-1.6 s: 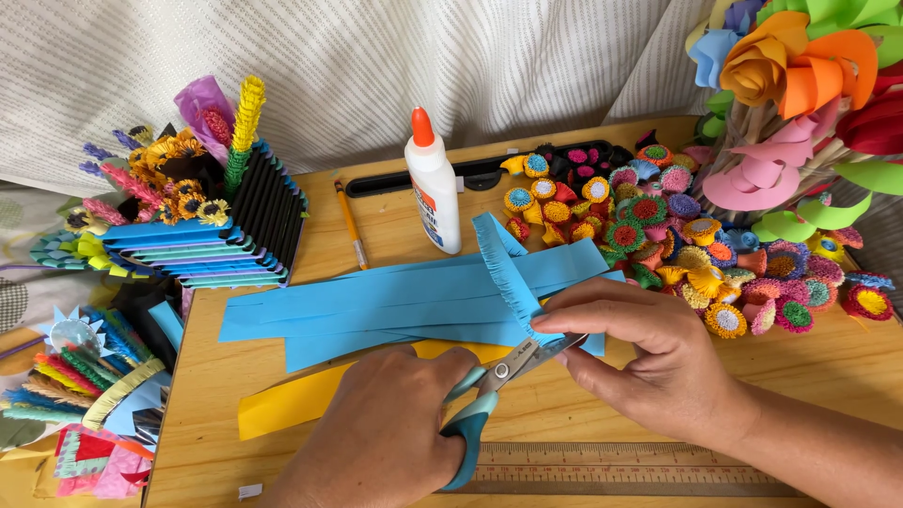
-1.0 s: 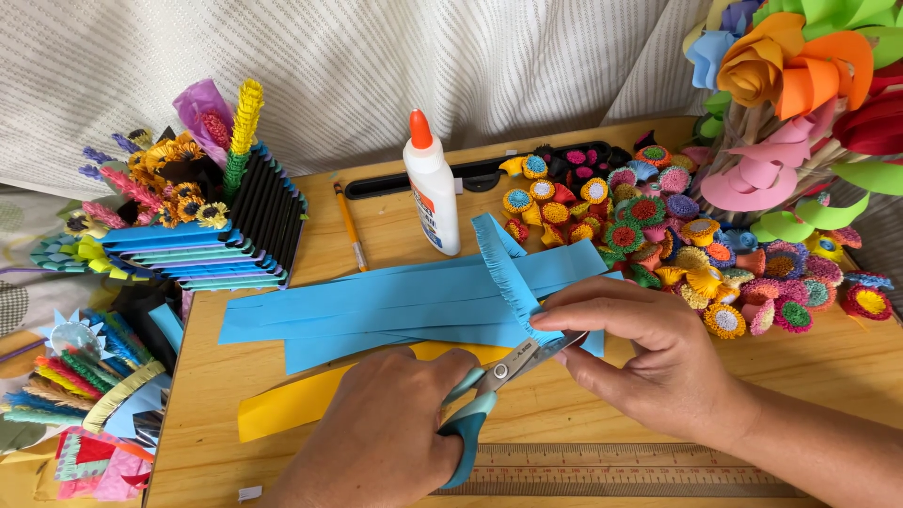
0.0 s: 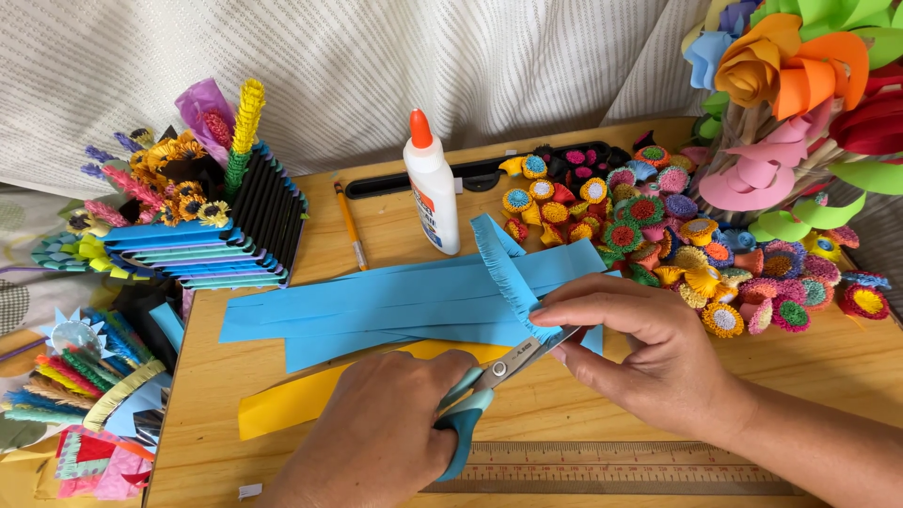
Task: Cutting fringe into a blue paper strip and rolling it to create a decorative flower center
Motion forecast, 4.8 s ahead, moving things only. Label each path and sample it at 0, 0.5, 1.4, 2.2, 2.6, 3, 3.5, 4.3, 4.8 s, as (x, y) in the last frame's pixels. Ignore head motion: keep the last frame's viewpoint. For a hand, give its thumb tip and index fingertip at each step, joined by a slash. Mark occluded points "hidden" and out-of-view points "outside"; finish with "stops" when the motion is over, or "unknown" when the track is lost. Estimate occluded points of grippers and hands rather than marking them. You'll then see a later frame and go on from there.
left hand: (436, 427)/(454, 400) (443, 436)/(462, 395) (442, 435)/(458, 390) (440, 437)/(462, 381) (443, 434)/(450, 385) (442, 434)/(449, 386) (443, 434)/(454, 384) (438, 431)/(458, 381) (433, 432)/(453, 390)

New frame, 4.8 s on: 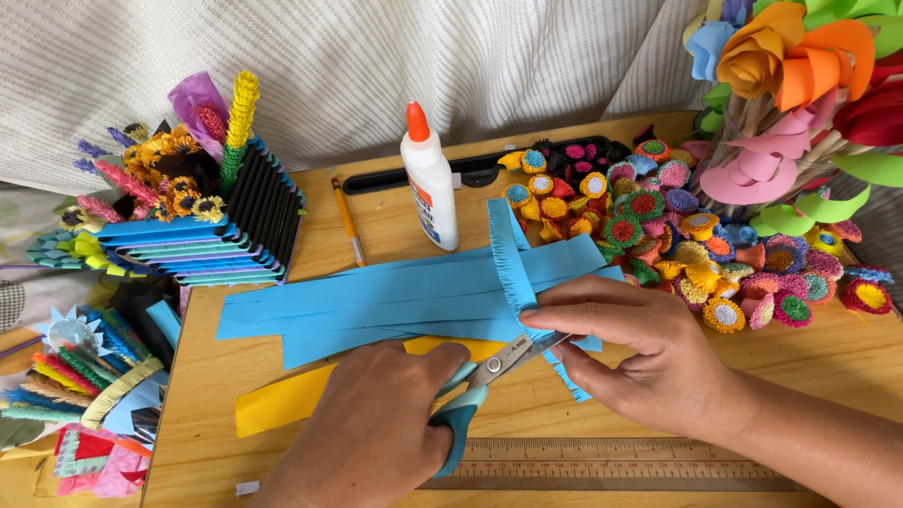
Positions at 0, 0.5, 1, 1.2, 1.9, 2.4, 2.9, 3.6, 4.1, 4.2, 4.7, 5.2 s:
teal-handled scissors: (490, 368) (489, 367) (488, 369) (486, 370) (486, 366) (486, 362) (450, 354) (418, 367) (419, 371) (417, 368) (421, 363) (418, 359)
fringed blue paper strip: (519, 294) (521, 293) (525, 294) (528, 291) (528, 288) (542, 310) (546, 319) (563, 311) (578, 294) (577, 294) (554, 283) (547, 291)
left hand: (431, 429)/(451, 387) (427, 425)/(454, 376) (432, 429)/(464, 370) (433, 432)/(467, 366) (432, 433)/(461, 369) (435, 425)/(458, 365) (394, 418)/(423, 335) (366, 427)/(387, 336) (379, 434)/(405, 315) (377, 426)/(401, 310) (382, 417)/(403, 303) (377, 413)/(399, 302)
right hand: (552, 340)/(524, 319) (553, 342)/(527, 316) (555, 352)/(529, 309) (553, 348)/(531, 308) (557, 342)/(533, 304) (554, 338)/(537, 295) (554, 338)/(540, 264) (574, 308)/(561, 286) (579, 312)/(566, 269) (576, 312)/(562, 271) (568, 311)/(560, 297) (570, 310)/(558, 314)

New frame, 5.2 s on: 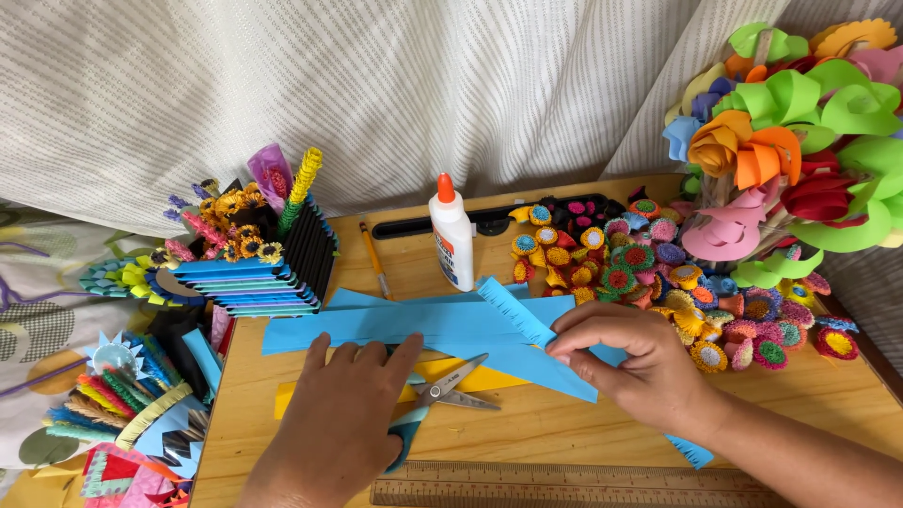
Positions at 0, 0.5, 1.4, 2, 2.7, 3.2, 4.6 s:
teal-handled scissors: (430, 392) (398, 376) stops
fringed blue paper strip: (543, 336) (504, 374) (465, 347) (523, 364) (517, 379) (517, 383) (484, 347)
left hand: (393, 441)/(416, 341) (461, 348)/(473, 346) (364, 316)/(356, 316) (498, 378)/(506, 373) (508, 397)/(508, 388) (509, 384)/(505, 390) (537, 401)/(513, 356)
right hand: (562, 352)/(552, 356) (557, 377)/(537, 389) (552, 366)/(534, 349) (595, 341)/(529, 349) (534, 389)/(516, 375) (532, 390)/(515, 381) (547, 372)/(532, 382)

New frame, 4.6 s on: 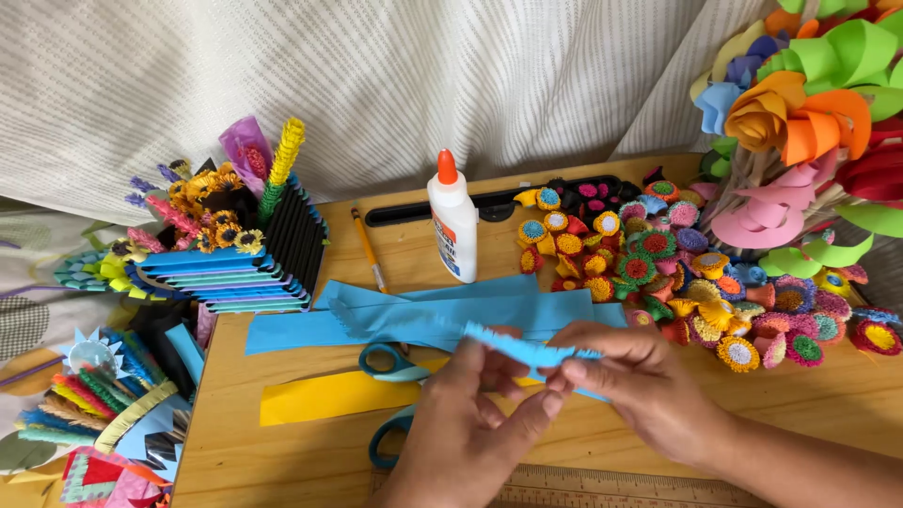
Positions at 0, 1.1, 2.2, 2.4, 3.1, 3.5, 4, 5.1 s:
fringed blue paper strip: (494, 340) (443, 386) (446, 397) stops
left hand: (555, 400)/(525, 349) (537, 369)/(524, 372) (540, 376)/(529, 377) (530, 371)/(519, 374) (532, 372)/(520, 376) (534, 375)/(523, 381) (537, 377)/(527, 381) (528, 375)/(521, 377)
right hand: (567, 369)/(548, 379) (560, 379)/(545, 370) stops

